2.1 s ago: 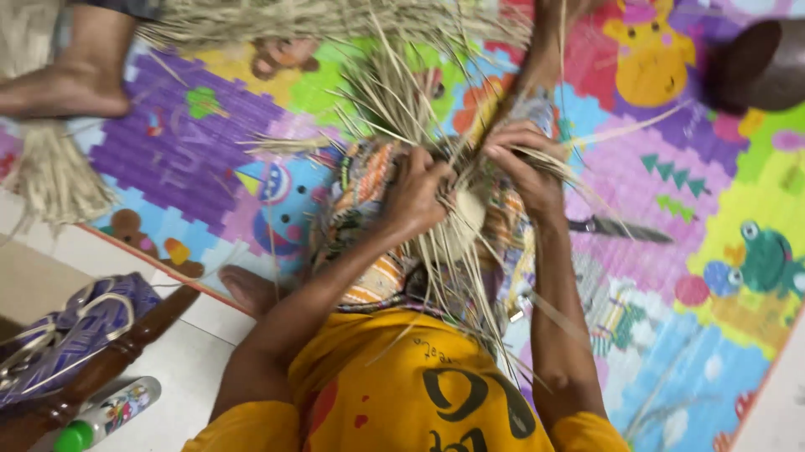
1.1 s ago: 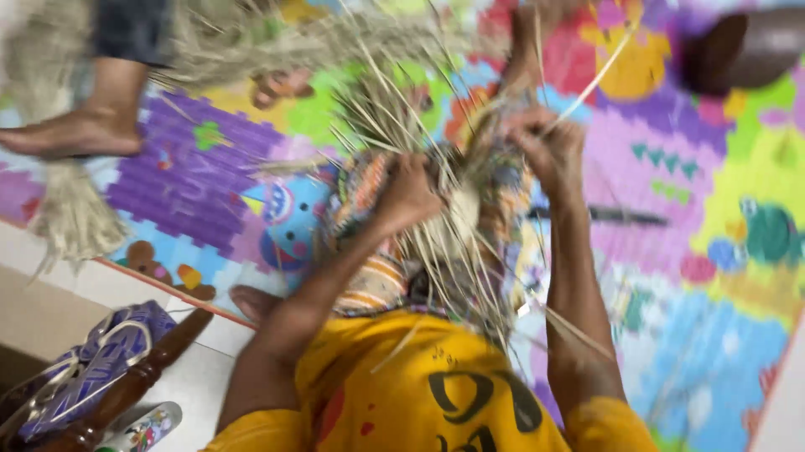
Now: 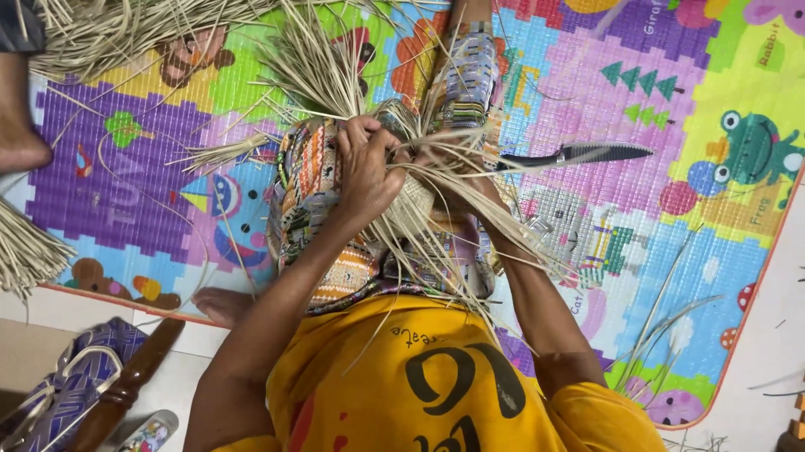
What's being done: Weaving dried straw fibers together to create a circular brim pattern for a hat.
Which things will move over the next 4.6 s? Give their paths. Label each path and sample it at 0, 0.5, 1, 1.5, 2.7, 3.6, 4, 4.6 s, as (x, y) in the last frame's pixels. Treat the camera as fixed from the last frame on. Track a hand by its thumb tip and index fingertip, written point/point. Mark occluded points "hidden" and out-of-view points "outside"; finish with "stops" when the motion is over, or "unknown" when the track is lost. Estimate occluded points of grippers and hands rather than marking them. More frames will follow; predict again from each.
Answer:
left hand: (400, 157)/(392, 151) (409, 159)/(395, 145) (411, 163)/(399, 150) (408, 159)/(399, 151) (406, 158)/(401, 157) (414, 166)/(404, 161) (412, 163)/(406, 155) (414, 159)/(404, 134)
right hand: (429, 169)/(425, 149) (402, 149)/(422, 141) (429, 172)/(427, 155) (438, 151)/(425, 144) (422, 161)/(426, 158) (449, 147)/(447, 137) (435, 158)/(435, 149) (511, 159)/(520, 157)

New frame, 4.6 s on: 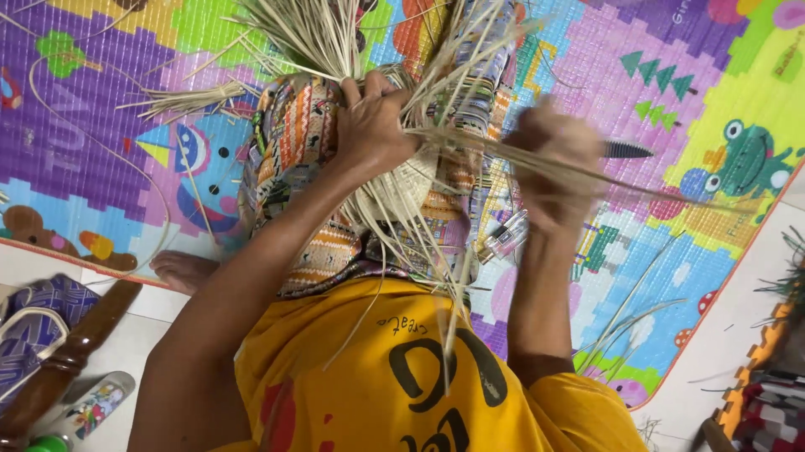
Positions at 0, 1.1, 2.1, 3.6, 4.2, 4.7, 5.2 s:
partly woven straw hat: (402, 176) (403, 167) (413, 149) (417, 149) (416, 179) (412, 181) (406, 183)
left hand: (419, 133)/(409, 102) outside (402, 88)/(368, 80) (460, 251)/(465, 191) (379, 169)/(371, 155) (370, 181)/(370, 167) (368, 181)/(366, 167)
right hand: (543, 159)/(555, 158) (494, 331)/(481, 331) (471, 178)/(457, 200) (516, 188)/(517, 170) (451, 137)/(444, 131) (438, 144)/(442, 137) (440, 136)/(441, 140)

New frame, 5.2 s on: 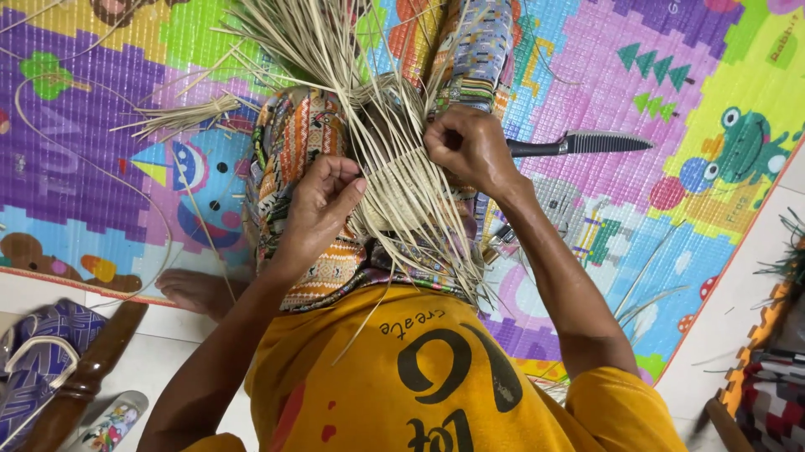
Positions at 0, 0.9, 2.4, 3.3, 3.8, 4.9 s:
partly woven straw hat: (400, 186) (391, 182) (386, 187) (391, 164) (389, 169) (387, 173)
left hand: (362, 185)/(359, 171) (430, 175)/(441, 164) (356, 169)/(358, 165) (251, 222)/(259, 227) (243, 209)/(252, 200) (343, 180)/(359, 163)
right hand: (430, 139)/(431, 143) (402, 120)/(407, 93) (379, 160)/(361, 163) (380, 179)/(365, 159) (383, 174)/(359, 160) (345, 99)/(345, 121)

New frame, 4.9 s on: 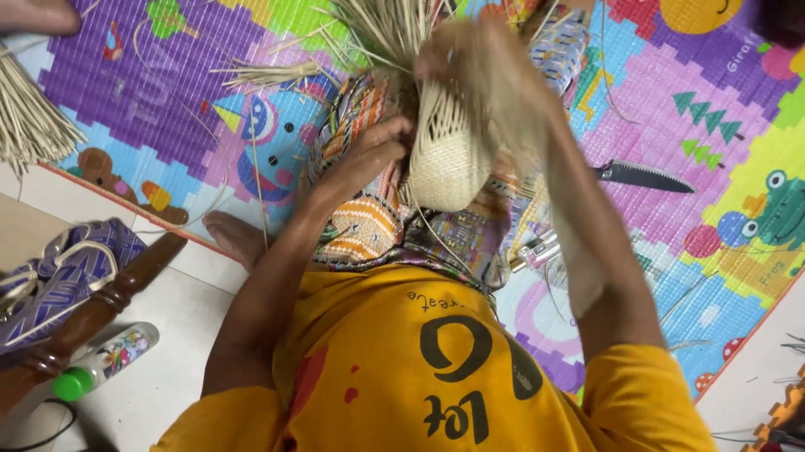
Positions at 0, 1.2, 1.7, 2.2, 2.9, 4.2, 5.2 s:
partly woven straw hat: (449, 153) (452, 154) (450, 163) (456, 152) (455, 161) (451, 169) (441, 173)
clear glass bottle with gold cap: (538, 251) (538, 251) (538, 251) (538, 251) (613, 191) (518, 86) (503, 121)
left hand: (403, 155)/(420, 142) (428, 150)/(418, 119) (430, 148)/(428, 130) (425, 110)/(406, 128) (443, 113)/(425, 130) (448, 127)/(438, 134) (444, 111)/(419, 145)
right hand: (432, 70)/(422, 96) (506, 146)/(509, 120) (467, 105)/(486, 88) (531, 107)/(590, 81) (639, 182)/(630, 160) (498, 59)/(513, 51) (478, 118)/(507, 86)

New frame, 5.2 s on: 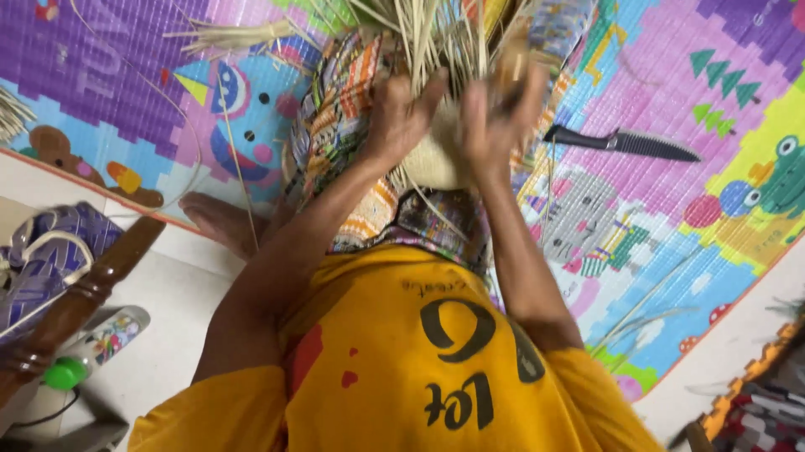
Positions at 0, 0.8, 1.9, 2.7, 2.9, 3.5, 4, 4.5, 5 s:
partly woven straw hat: (436, 144) (425, 140) (420, 147) (432, 125) (425, 138) (435, 148) (446, 147) (438, 137) (434, 153)
clear glass bottle with gold cap: (503, 85) (470, 151) (456, 119) (433, 172) (417, 127) (503, 125) (518, 54) (501, 121) (494, 107)
left hand: (441, 75)/(412, 112) (403, 40)/(405, 83) (408, 46)/(416, 89) (419, 32)/(429, 73) (421, 39)/(437, 66) (422, 43)/(429, 87) (430, 52)/(439, 70) (425, 46)/(436, 71) (429, 49)/(424, 87)
right hand: (481, 86)/(515, 49) (472, 116)/(512, 79) (459, 91)/(480, 67) (427, 150)/(457, 111) (396, 138)/(432, 91) (516, 85)/(523, 67) (523, 22)/(521, 22) (480, 109)/(494, 89) (469, 91)/(495, 65)

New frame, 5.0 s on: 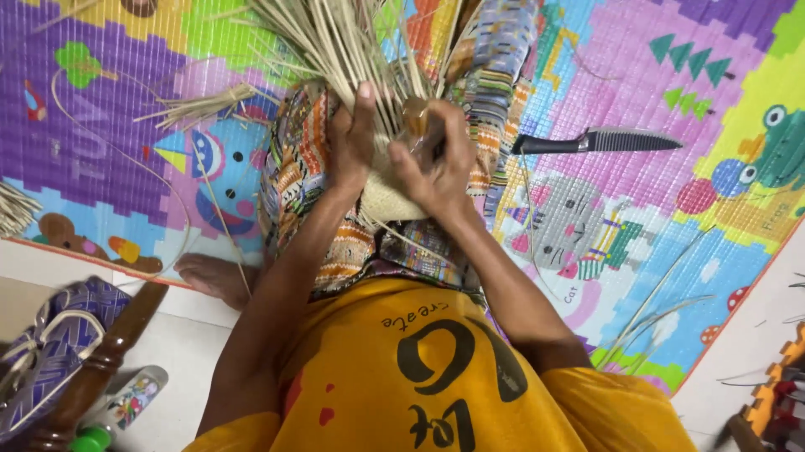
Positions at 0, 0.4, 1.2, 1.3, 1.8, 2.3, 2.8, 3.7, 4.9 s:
partly woven straw hat: (390, 182) (405, 164) (398, 173) (401, 174) (404, 170) (395, 156) (392, 179) (407, 167) (377, 168)
clear glass bottle with gold cap: (420, 136) (469, 100) (440, 100) (440, 59) (452, 113) (433, 154) (442, 175) (405, 116) (405, 98)
left hand: (363, 90)/(370, 123) (365, 93)/(364, 135) (364, 92)/(381, 106) (365, 89)/(365, 128) (371, 81)/(389, 104) (362, 81)/(376, 114) (351, 84)/(379, 114) (378, 85)/(395, 87) (333, 64)/(364, 89)
right hand: (401, 123)/(421, 95) (468, 63)/(469, 54) (427, 84)/(437, 71) (420, 56)/(432, 43) (423, 100)/(441, 75) (401, 147)/(429, 115) (427, 167)/(450, 131) (383, 127)/(403, 91) (409, 93)/(430, 42)

